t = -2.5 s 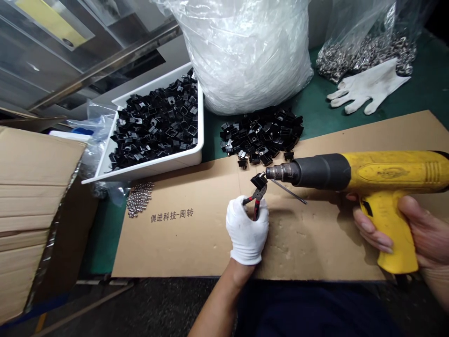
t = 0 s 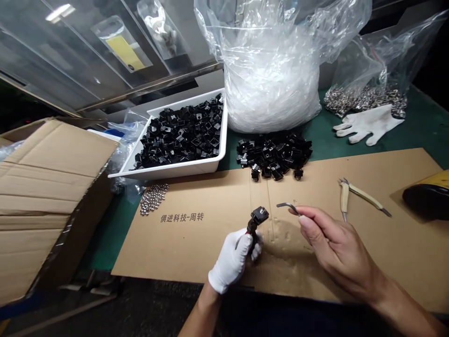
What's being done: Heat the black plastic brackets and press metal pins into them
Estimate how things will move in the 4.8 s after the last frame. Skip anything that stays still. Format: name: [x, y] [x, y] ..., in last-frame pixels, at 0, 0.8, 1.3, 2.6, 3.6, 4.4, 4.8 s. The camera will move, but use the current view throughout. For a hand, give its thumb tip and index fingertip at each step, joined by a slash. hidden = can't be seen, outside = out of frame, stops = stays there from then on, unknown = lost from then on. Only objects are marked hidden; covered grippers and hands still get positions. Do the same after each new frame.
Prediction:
red-handled pliers: [251, 236] [256, 237] [258, 237] [265, 239] hidden [259, 236] [255, 235]
metal hex key: [295, 210] [295, 215] [294, 219] [289, 219] [274, 218] [291, 217] [285, 216]
black plastic bracket: [260, 215] [271, 219] [274, 218] [269, 217] hidden [268, 219] [259, 215]
small metal pin: [262, 212] [276, 216] [278, 215] [273, 212] [264, 208] [274, 214] [265, 216]
left hand: [251, 233]/[261, 246] [263, 239]/[263, 254] [264, 238]/[263, 254] [260, 236]/[275, 260] unknown
right hand: [304, 223]/[293, 214] [303, 226]/[288, 214] [303, 229]/[286, 218] [294, 224]/[286, 216] [276, 226]/[272, 216] [295, 218]/[287, 216] [288, 217]/[282, 216]

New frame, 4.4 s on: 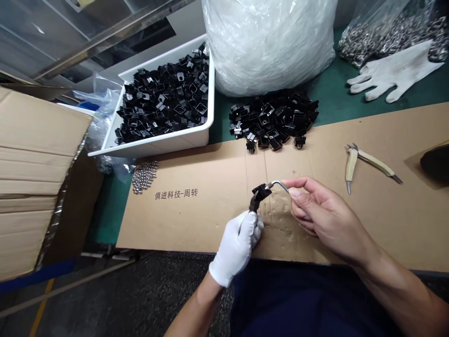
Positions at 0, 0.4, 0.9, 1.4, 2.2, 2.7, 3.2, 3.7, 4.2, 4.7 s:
red-handled pliers: [253, 210] [248, 209] [226, 213] [161, 231] [168, 236] [165, 235] [134, 153] [214, 156] [232, 149] [231, 158]
metal hex key: [287, 189] [281, 188] [257, 189] [203, 192] [148, 194] [139, 183] [242, 184] [247, 190] [245, 197] [244, 198]
black plastic bracket: [262, 192] [252, 189] [226, 191] [149, 217] [158, 225] [155, 225] hidden hidden hidden hidden
small metal pin: [268, 186] [258, 190] [233, 189] hidden hidden hidden hidden hidden hidden hidden
left hand: [254, 211]/[260, 232] [246, 209]/[258, 226] [219, 213]/[239, 226] [151, 238]/[178, 229] [159, 244]/[182, 232] [153, 244]/[180, 231] [137, 153]/[160, 167] [208, 167]/[202, 163] [234, 154]/[220, 150] [228, 167]/[220, 160]
right hand: [292, 189]/[282, 189] [284, 189]/[277, 188] [250, 192]/[248, 195] unknown

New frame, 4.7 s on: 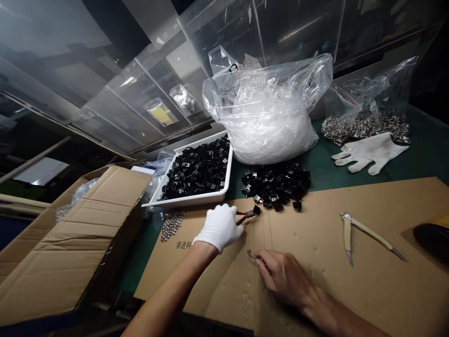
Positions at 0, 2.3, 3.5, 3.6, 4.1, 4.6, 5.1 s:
yellow heat gun: hidden [388, 233] [375, 237] stops
red-handled pliers: [243, 216] [246, 247] stops
metal hex key: [253, 256] [280, 255] stops
black plastic bracket: [257, 211] [258, 233] stops
left hand: [240, 225]/[235, 217] [236, 235]/[254, 269] [241, 232]/[253, 270] stops
right hand: [261, 261]/[257, 265] [422, 280]/[378, 266] [406, 278]/[365, 270] [405, 279]/[363, 272] [402, 276]/[362, 271] [405, 278]/[362, 271] [406, 279]/[364, 272]

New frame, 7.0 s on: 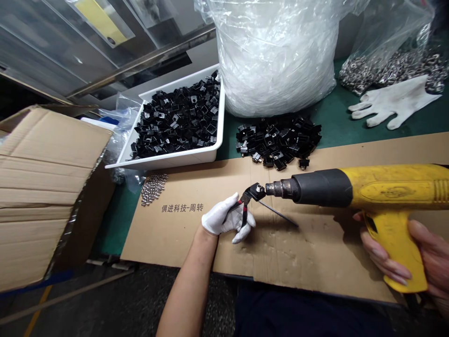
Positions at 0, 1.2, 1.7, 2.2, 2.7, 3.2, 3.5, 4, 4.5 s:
left hand: [238, 193]/[253, 229] [241, 195]/[256, 229] [239, 195]/[254, 229] [236, 195]/[253, 227] [234, 195]/[252, 225] [236, 196]/[254, 224] [235, 196]/[253, 222] stops

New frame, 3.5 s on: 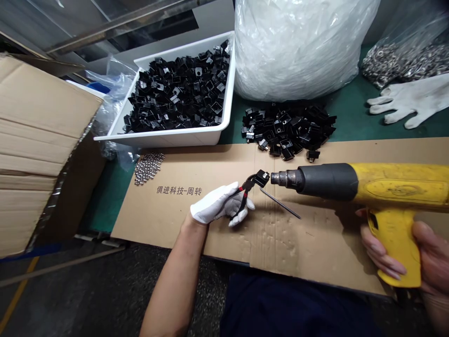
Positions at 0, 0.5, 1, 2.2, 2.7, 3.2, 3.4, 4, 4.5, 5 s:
yellow heat gun: [384, 187] [384, 187] [384, 187] [385, 186] [386, 185] [390, 185] [390, 185] [394, 183] stops
red-handled pliers: [243, 193] [244, 193] [244, 193] [248, 196] [251, 193] [254, 194] [255, 193] [257, 193] stops
left hand: [238, 182]/[254, 210] [238, 182]/[254, 210] [238, 182]/[255, 207] [242, 187]/[257, 204] [246, 197]/[256, 204] [256, 200]/[256, 199] [257, 199]/[255, 198] [259, 200]/[255, 196] stops
right hand: [415, 226]/[365, 217] [413, 227]/[365, 217] [415, 227]/[365, 216] [417, 227]/[366, 215] [419, 226]/[366, 215] [423, 227]/[368, 215] [422, 226]/[367, 214] [423, 224]/[369, 214] stops

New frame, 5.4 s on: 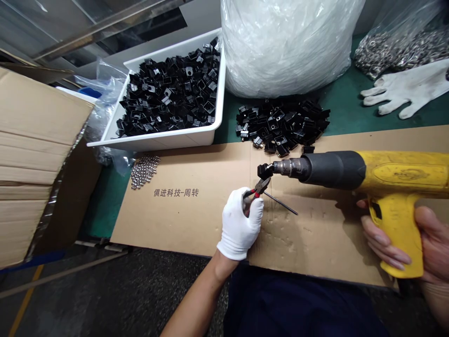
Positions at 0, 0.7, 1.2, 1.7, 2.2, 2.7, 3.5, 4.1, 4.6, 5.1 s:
yellow heat gun: [389, 175] [384, 177] [387, 178] [386, 178] [386, 178] [387, 177] [391, 178] outside outside outside
red-handled pliers: [255, 194] [254, 190] [253, 192] [252, 192] [252, 190] [253, 191] [254, 192] [242, 185] hidden hidden
black plastic bracket: [265, 171] [257, 171] [257, 178] [258, 178] [258, 177] [260, 178] [262, 178] [245, 168] hidden hidden
left hand: [259, 199]/[254, 195] [261, 195]/[247, 188] [262, 191]/[246, 189] [262, 192]/[246, 189] [261, 191]/[246, 187] [260, 191]/[247, 187] [261, 191]/[247, 187] [253, 184]/[240, 178] unknown
right hand: [418, 212]/[365, 208] [410, 214]/[361, 208] [402, 216]/[358, 209] [404, 214]/[359, 209] [407, 216]/[359, 210] [406, 214]/[360, 208] [413, 213]/[362, 208] outside/[433, 202] outside [438, 199]/outside

